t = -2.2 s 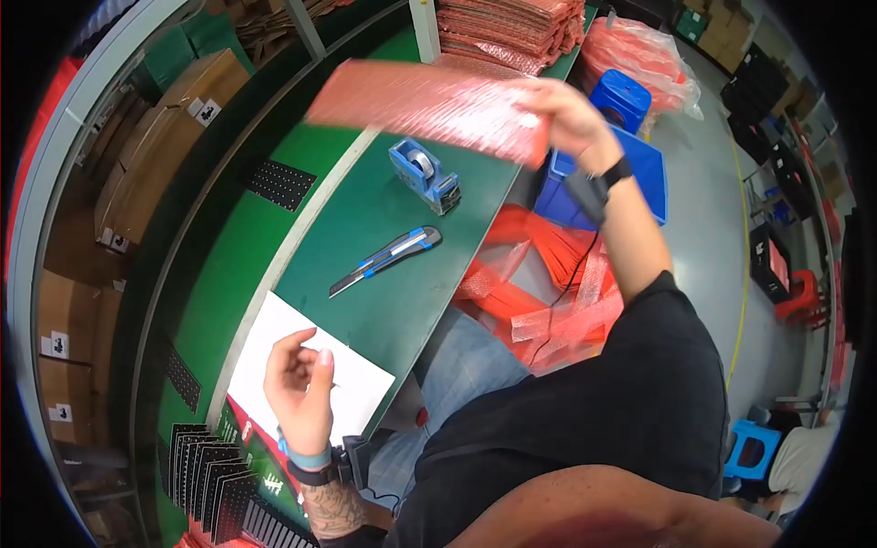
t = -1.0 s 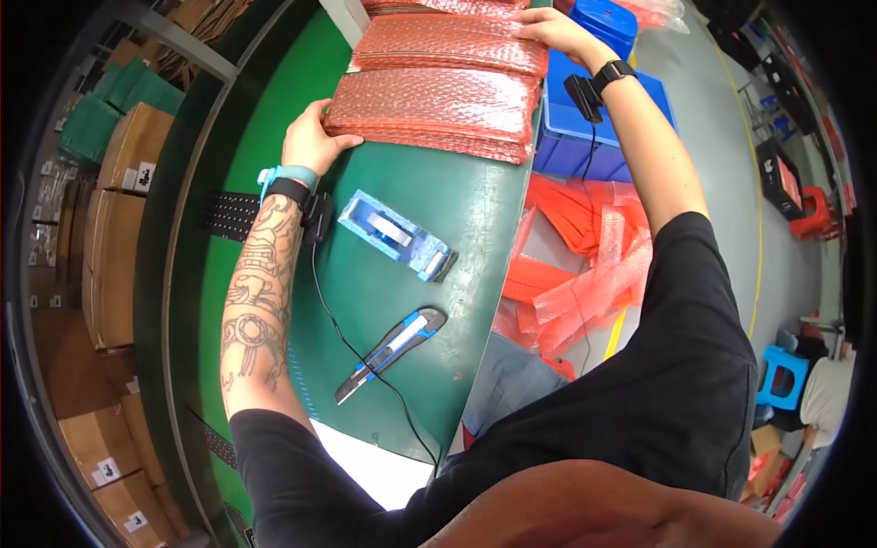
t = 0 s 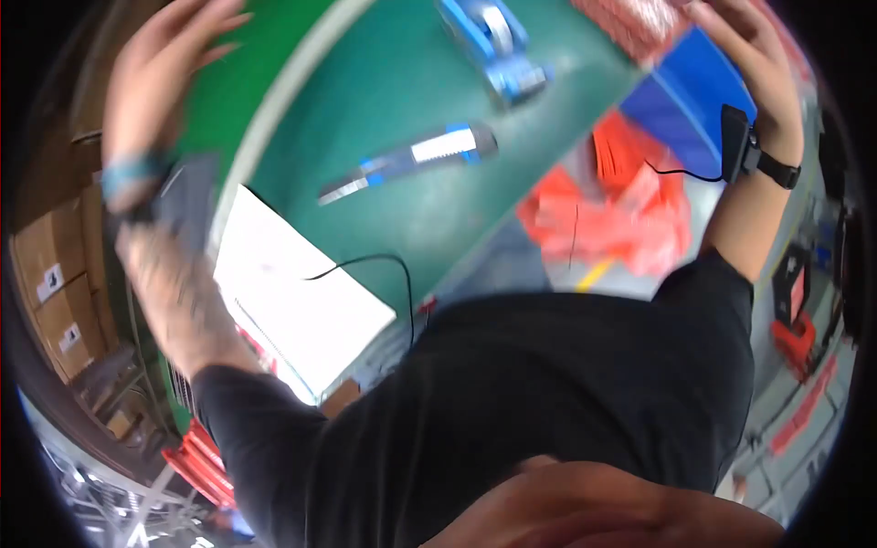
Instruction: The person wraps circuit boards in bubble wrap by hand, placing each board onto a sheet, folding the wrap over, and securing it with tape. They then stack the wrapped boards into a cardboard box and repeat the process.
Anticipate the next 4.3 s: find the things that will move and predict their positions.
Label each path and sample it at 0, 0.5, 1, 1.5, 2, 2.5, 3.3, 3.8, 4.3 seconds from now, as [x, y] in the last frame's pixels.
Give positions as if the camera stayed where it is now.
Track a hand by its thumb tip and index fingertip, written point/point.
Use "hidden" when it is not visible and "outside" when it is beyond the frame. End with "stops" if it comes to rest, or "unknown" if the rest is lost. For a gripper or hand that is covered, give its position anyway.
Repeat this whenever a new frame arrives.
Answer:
long pink bubble wrap strip: hidden [530, 149] [522, 150] [613, 303] [591, 307] [464, 375] [313, 240] [281, 276] [297, 294]
black perforated circuit board: [282, 11] [282, 11] [282, 11] [282, 11] [282, 11] [282, 11] [282, 11] outside outside
left hand: [226, 9]/outside [317, 388]/[316, 380] [352, 431]/[356, 428] [593, 303]/[615, 253] [445, 400]/[439, 379] [340, 418]/[328, 409] [354, 280]/[346, 258] [329, 325]/[322, 309] [327, 321]/[325, 309]
right hand: [699, 35]/outside [515, 190]/[515, 185] [481, 159]/[480, 154] [635, 323]/[636, 307] [817, 311]/[817, 304] [738, 192]/[752, 172] [224, 130]/[251, 115] outside unknown

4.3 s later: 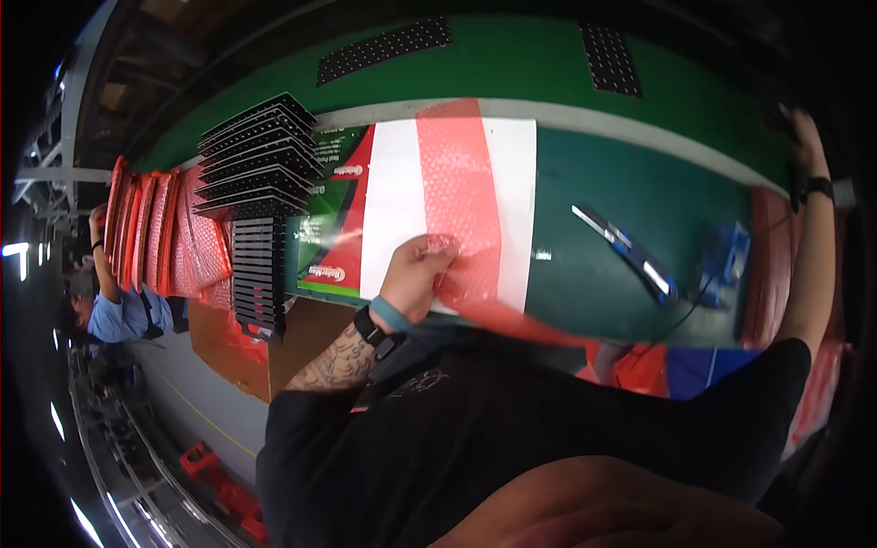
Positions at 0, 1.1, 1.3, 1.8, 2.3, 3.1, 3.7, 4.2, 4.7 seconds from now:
long pink bubble wrap strip: [459, 212] [498, 312] [493, 318] [508, 322] [503, 326] [501, 334] [529, 264] [503, 265] [486, 278]
black perforated circuit board: [777, 123] [434, 234] [431, 237] [444, 239] [442, 234] [442, 239] [351, 242] [430, 276] [480, 223]
left hand: [452, 256]/[458, 247] [434, 256]/[466, 255] [434, 264]/[464, 255] [462, 291]/[467, 258] [460, 295]/[463, 254] [461, 295]/[467, 254] [473, 232]/[489, 205] [459, 226]/[507, 226] [459, 252]/[480, 239]
right hand: [784, 104]/[778, 100] [482, 256]/[497, 215] [484, 257]/[498, 218] [455, 139]/[451, 101] [461, 132]/[455, 110] [456, 115]/[470, 115] [322, 85]/[311, 64] [497, 311]/[468, 295] [519, 274]/[503, 249]

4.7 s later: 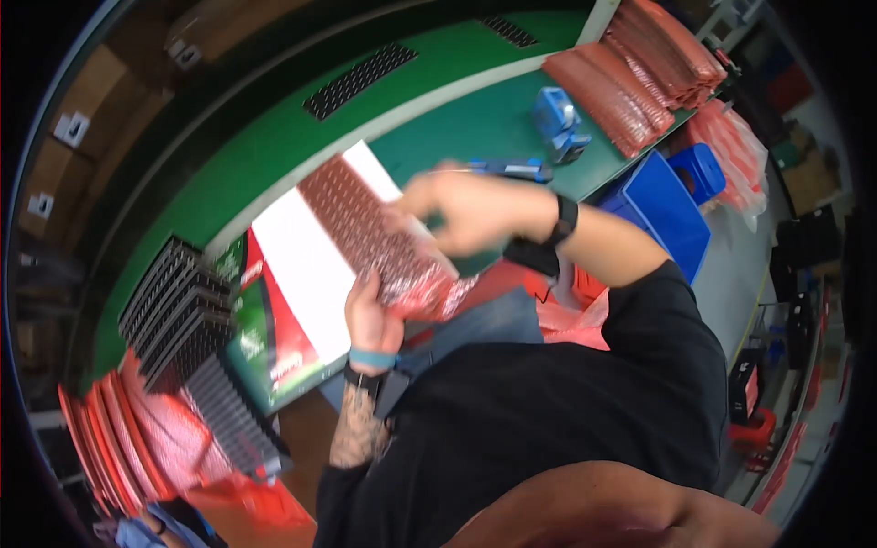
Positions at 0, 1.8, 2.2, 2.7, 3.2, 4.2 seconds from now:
long pink bubble wrap strip: [408, 278] [424, 288] [424, 293] [426, 295] [405, 280] [411, 274]
black perforated circuit board: [370, 226] hidden hidden hidden hidden [332, 219]
black perforated circuit board: [510, 30] [367, 206] [363, 207] [357, 221] [343, 162] hidden
left hand: [373, 269]/[381, 250] [348, 263]/[360, 250] [350, 263]/[361, 258] [370, 260]/[366, 254] [354, 255]/[337, 240] [351, 254]/[365, 239]
right hand: [422, 231]/[398, 222] [384, 227]/[381, 196] [394, 229]/[387, 202] [391, 235]/[392, 205] [298, 105]/[266, 88] [382, 218]/[378, 206]

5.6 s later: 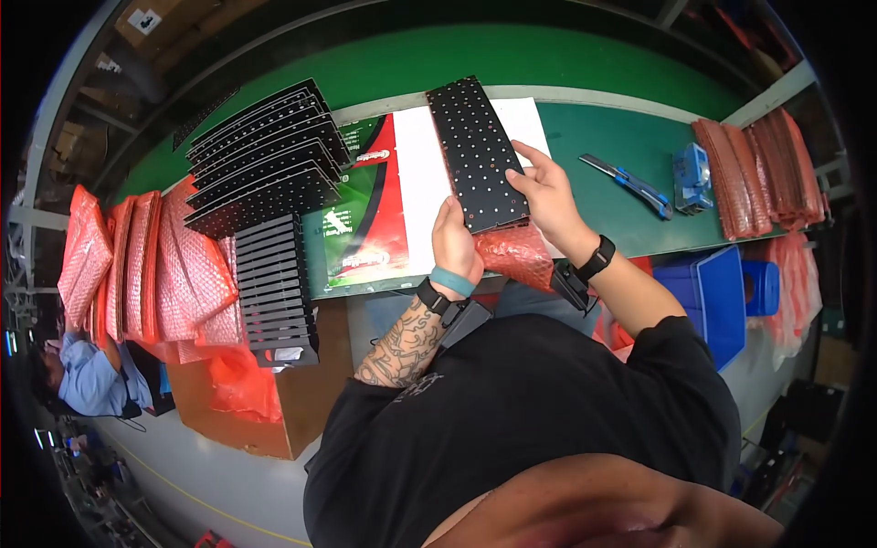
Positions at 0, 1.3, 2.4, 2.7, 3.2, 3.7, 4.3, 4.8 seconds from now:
long pink bubble wrap strip: [513, 253] [515, 183] [532, 235] [530, 255] [510, 238] [504, 234] [474, 228] [465, 212]
black perforated circuit board: [478, 153] [498, 145] [477, 179] [478, 189] [520, 174] [513, 142] [434, 138] [415, 140]
black perforated circuit board: [206, 118] [206, 118] [206, 118] [206, 118] [206, 118] [206, 118] [312, 61] [326, 56]
left hand: [450, 196]/[472, 185] [473, 135]/[483, 121] [507, 196]/[534, 185] [486, 201]/[521, 191] [500, 218]/[515, 210] [492, 220]/[489, 203] [466, 233]/[451, 212] [466, 226]/[456, 206]
right hand: [506, 171]/[509, 146] [597, 148]/[562, 136] [520, 229]/[503, 186] [515, 240]/[500, 188] [533, 226]/[530, 198] [534, 222]/[531, 204] [352, 51]/[352, 36] [365, 43]/[355, 16]

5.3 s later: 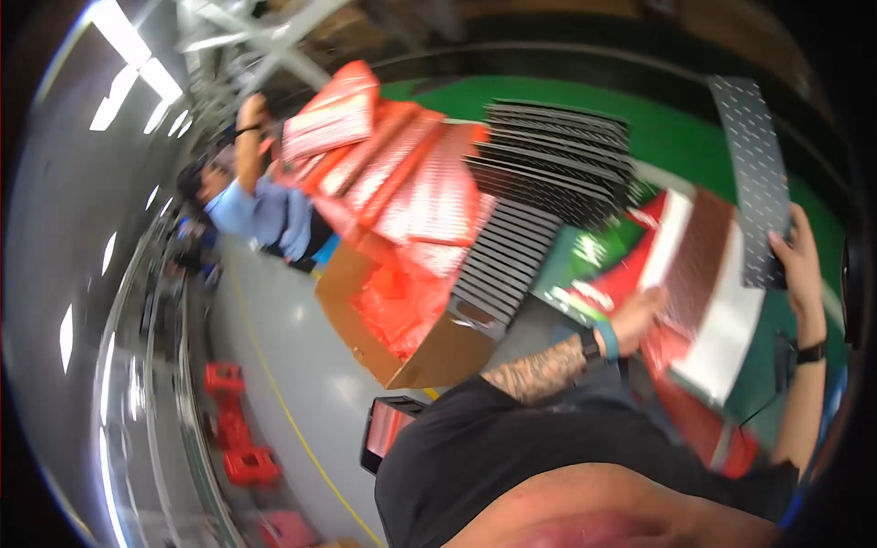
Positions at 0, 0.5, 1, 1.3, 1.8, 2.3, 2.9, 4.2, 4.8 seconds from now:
long pink bubble wrap strip: [674, 322] [672, 377] [672, 381] [679, 355] [666, 372] [671, 374] [674, 380] [730, 316] [744, 342]
black perforated circuit board: [756, 178] [709, 297] [699, 284] [702, 284] [699, 287] [708, 294] [715, 297] [784, 287] [745, 315]
left hand: [665, 290]/[671, 292] [668, 313]/[688, 315] [671, 324]/[688, 321] [688, 333]/[685, 305] [676, 344]/[665, 316] [681, 344]/[686, 320] [696, 337]/[700, 312] [718, 278]/[723, 268] [747, 314]/[764, 306]
right hand: [771, 232]/[777, 200] [708, 317]/[730, 292] [706, 314]/[725, 293] [714, 233]/[723, 199] [700, 228]/[708, 189] [836, 230]/[830, 210] [783, 238]/[781, 231] [801, 319]/[811, 245] [787, 353]/[775, 332]

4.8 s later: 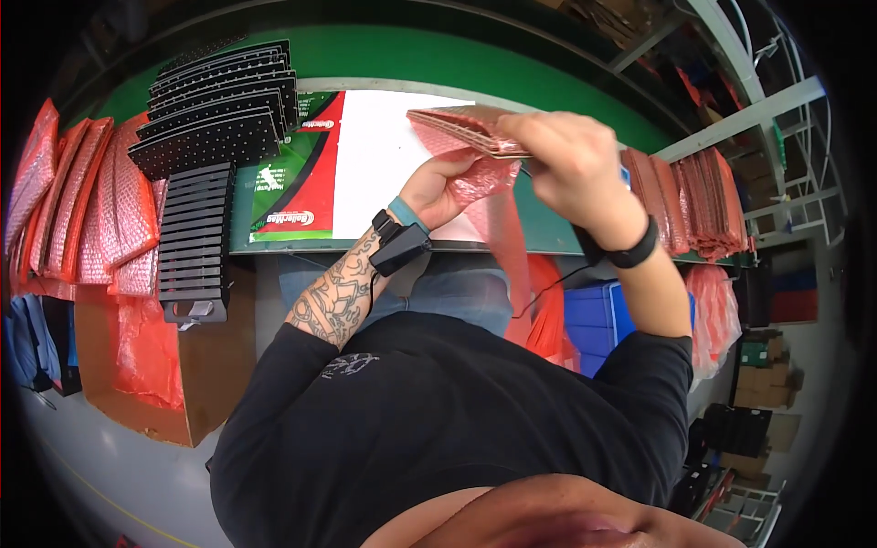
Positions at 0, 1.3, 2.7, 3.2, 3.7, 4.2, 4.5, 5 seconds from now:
long pink bubble wrap strip: [480, 171] [427, 213] [437, 208] [441, 206] [444, 206] [439, 198] [438, 200] [464, 200]
black perforated circuit board: [466, 129] [432, 158] [435, 155] [438, 154] [439, 156] [439, 149] [437, 147] [460, 145]
left hand: [470, 153]/[488, 142] [414, 198]/[431, 199] [433, 220]/[431, 206] [433, 223]/[422, 182] [429, 225]/[426, 182] [428, 211]/[420, 174] [424, 192]/[421, 187] [471, 219]/[455, 203]
right hand: [539, 146]/[512, 130] [448, 241]/[435, 209] [461, 210]/[465, 226] [457, 216]/[448, 207] [447, 226]/[439, 206] [456, 212]/[440, 205] [464, 205]/[444, 210] [472, 225]/[453, 228]

